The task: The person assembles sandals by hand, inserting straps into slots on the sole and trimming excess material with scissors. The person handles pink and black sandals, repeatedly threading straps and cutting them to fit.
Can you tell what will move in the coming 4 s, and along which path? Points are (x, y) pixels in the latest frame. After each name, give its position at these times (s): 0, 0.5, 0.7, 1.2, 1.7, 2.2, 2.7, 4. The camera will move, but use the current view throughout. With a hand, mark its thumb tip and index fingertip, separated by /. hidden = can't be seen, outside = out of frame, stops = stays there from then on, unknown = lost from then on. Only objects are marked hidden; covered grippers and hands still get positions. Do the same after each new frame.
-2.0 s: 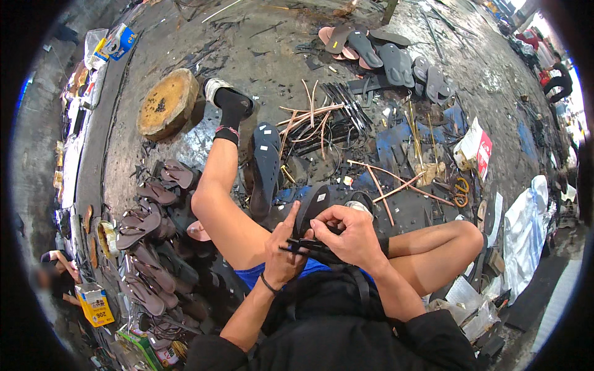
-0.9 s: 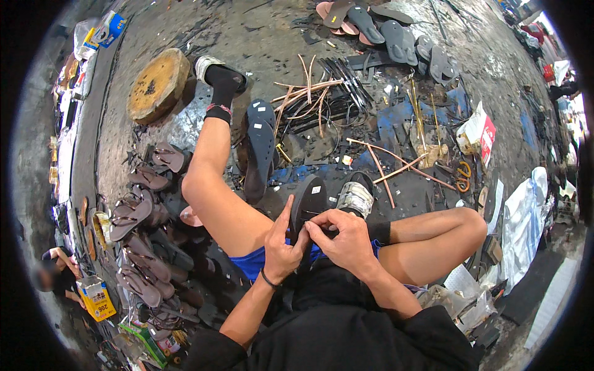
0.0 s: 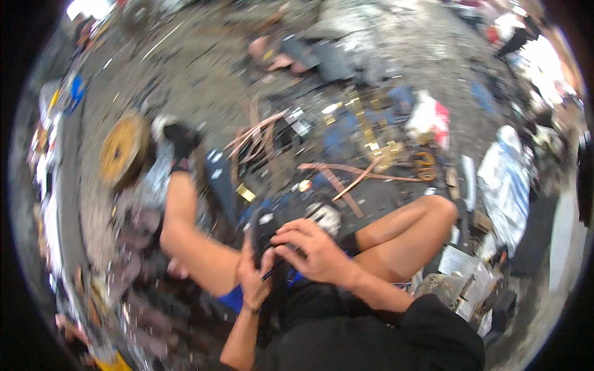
black sandal sole: (265, 249) (270, 251) (269, 251) (263, 252) (266, 249) (269, 257) (269, 258) (274, 229)
black multi-band sandal strap: (286, 255) (285, 247) (285, 243) (285, 240) (292, 235) (283, 241) (284, 244) (284, 190)
left hand: (272, 251)/(253, 230) (279, 262)/(251, 234) (276, 264)/(250, 236) (275, 264)/(250, 240) (275, 263)/(250, 237) (276, 271)/(245, 241) (278, 275)/(248, 245) (259, 242)/(247, 218)
right hand: (279, 252)/(278, 240) (279, 261)/(278, 255) (277, 262)/(278, 259) (271, 264)/(272, 258) (278, 284)/(269, 270) (286, 286)/(277, 277) (278, 271)/(281, 266) (291, 236)/(293, 213)

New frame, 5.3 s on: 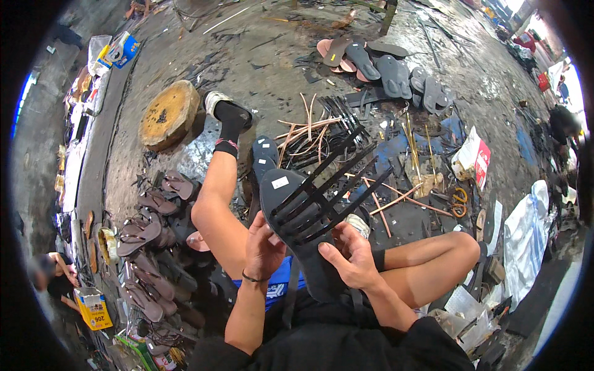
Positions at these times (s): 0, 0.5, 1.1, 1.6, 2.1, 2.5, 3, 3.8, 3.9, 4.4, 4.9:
black sandal sole: (302, 234) (291, 231) (291, 225) (294, 227) (288, 216) (288, 219) (298, 224) (294, 225) (295, 226) (295, 222) (298, 217)
black multi-band sandal strap: (318, 197) (306, 196) (309, 205) (325, 221) (312, 208) (305, 210) (301, 185) (302, 198) (305, 199) (317, 222) (319, 215)
left hand: (272, 226)/(272, 204) (298, 229)/(270, 203) (298, 227)/(262, 203) (295, 237)/(273, 216) (292, 224)/(260, 199) (291, 223)/(260, 199) (291, 215)/(280, 194) (290, 226)/(265, 196) (294, 226)/(268, 197) (298, 232)/(278, 206) (298, 229)/(294, 212)
right hand: (321, 247)/(322, 223) (354, 192)/(357, 172) (322, 227)/(325, 214) (324, 228)/(320, 220) (317, 229)/(312, 213) (311, 229)/(309, 214) (321, 218)/(313, 207) (359, 196)/(367, 176) (355, 202)/(354, 184) (326, 224)/(325, 213) (322, 224)/(322, 213)

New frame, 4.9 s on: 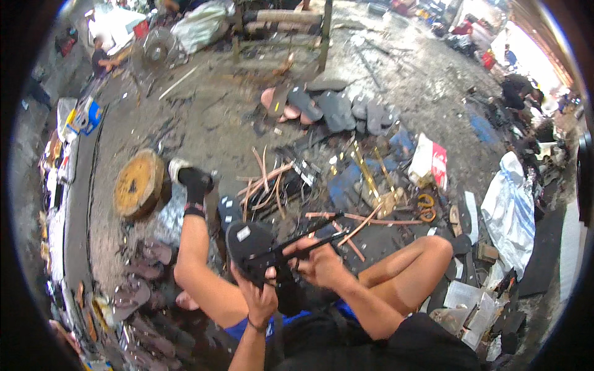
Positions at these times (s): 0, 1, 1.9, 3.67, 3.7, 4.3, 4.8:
black sandal sole: (265, 263) (277, 282) (279, 272) (286, 280) (283, 282) (279, 276) (285, 284)
black multi-band sandal strap: (283, 258) (301, 298) (297, 282) (300, 294) (298, 296) (293, 288) (278, 271)
left hand: (268, 274)/(261, 259) (281, 294)/(264, 280) (283, 281)/(262, 265) (288, 288)/(264, 269) (290, 290)/(264, 271) (284, 286)/(259, 262) (284, 289)/(276, 264)
right hand: (287, 265)/(285, 256) (299, 265)/(305, 258) (288, 266)/(293, 260) (298, 269)/(305, 260) (297, 272)/(304, 263) (293, 262)/(295, 254) (304, 262)/(299, 258)

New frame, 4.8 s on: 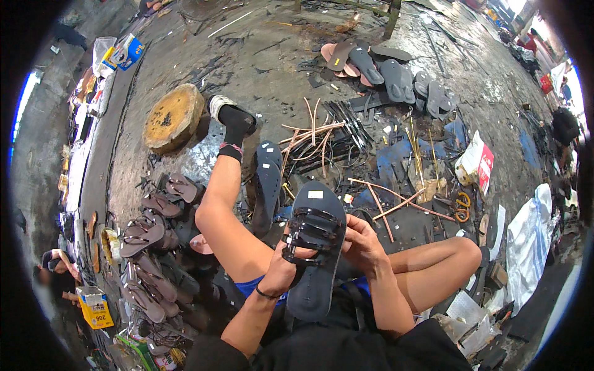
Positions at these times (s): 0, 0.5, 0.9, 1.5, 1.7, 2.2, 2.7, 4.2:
black sandal sole: (316, 249) (314, 250) (314, 249) (313, 229) (318, 230) (306, 221) (303, 245) (291, 201)
black multi-band sandal strap: (312, 234) (310, 233) (309, 231) (309, 205) (317, 205) (299, 217) (296, 231) (284, 215)
left hand: (314, 255)/(311, 225) (309, 248)/(312, 237) (309, 246)/(314, 235) (313, 228)/(297, 200) (294, 232)/(296, 212) (292, 207)/(279, 184) (303, 214)/(295, 189) (291, 223)/(282, 209)
right hand: (342, 229)/(337, 224) (344, 229)/(337, 219) (343, 235)/(331, 219) (326, 237)/(330, 208) (332, 237)/(331, 210) (314, 239)/(330, 206) (336, 229)/(332, 221) (322, 238)/(328, 226)

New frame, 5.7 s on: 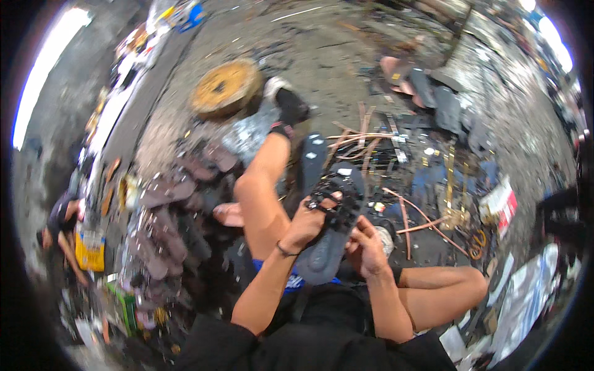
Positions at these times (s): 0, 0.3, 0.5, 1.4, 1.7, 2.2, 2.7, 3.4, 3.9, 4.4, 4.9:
black sandal sole: (332, 224) (215, 232) (229, 248) hidden hidden hidden (267, 249) stops
black multi-band sandal strap: (336, 201) (205, 215) (214, 242) hidden hidden hidden (234, 250) stops
black sandal sole: (311, 171) (311, 171) (311, 171) (307, 183) (329, 191) (328, 196) (361, 196) (357, 220) (348, 245) (359, 221) (361, 221)
black multi-band sandal strap: (394, 141) (394, 141) (394, 141) (395, 138) (398, 142) (406, 127) (377, 207) (370, 234) (363, 235) (370, 246) (375, 253)
left hand: (329, 212)/(334, 198) (216, 221)/(195, 214) (228, 248)/(206, 243) (312, 197)/(295, 172) (337, 211)/(311, 182) (331, 192)/(324, 176) (361, 199)/(356, 179) (358, 213)/(354, 186) (353, 220)/(356, 206) (358, 222)/(350, 186) (356, 235)/(351, 199)
right hand: (348, 230)/(350, 220) (355, 195)/(354, 188) (332, 185)/(343, 177) (408, 143)/(413, 141) (410, 141)/(413, 140) (415, 124)/(414, 119) (385, 199)/(381, 189) (378, 205)/(373, 193) (380, 200)/(377, 192) (365, 219)/(367, 213) (361, 221)/(362, 219)

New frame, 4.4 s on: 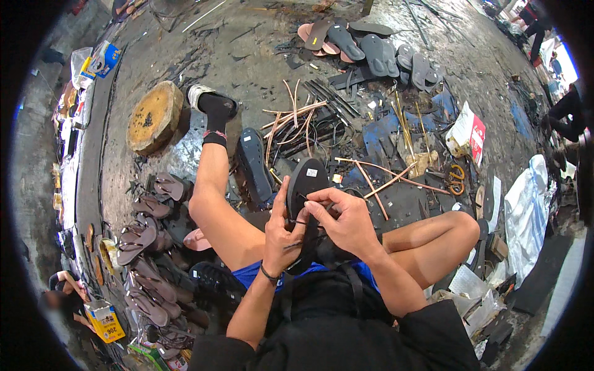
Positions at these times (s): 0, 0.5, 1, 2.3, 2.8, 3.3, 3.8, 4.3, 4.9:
black sandal sole: (304, 211) (306, 209) (305, 211) (313, 221) (313, 217) (318, 220) (309, 233) stops
black multi-band sandal strap: (320, 237) (336, 242) (334, 236) (331, 227) (333, 233) (332, 232) (326, 223) (320, 230) (321, 231)
left hand: (307, 210)/(285, 177) (311, 223)/(291, 189) (308, 225)/(294, 190) (314, 223)/(296, 191) (312, 231)/(299, 198) (319, 234)/(302, 200) (315, 245)/(293, 210) (310, 250)/(290, 214) (310, 251)/(294, 217)
right hand: (310, 206)/(312, 198) (309, 209)/(311, 206) (310, 209)/(312, 206) (318, 224)/(321, 219) (314, 227)/(319, 223) (316, 224)/(327, 214) (313, 258)/(309, 247) (310, 247)/(313, 245) (310, 246)/(311, 243)

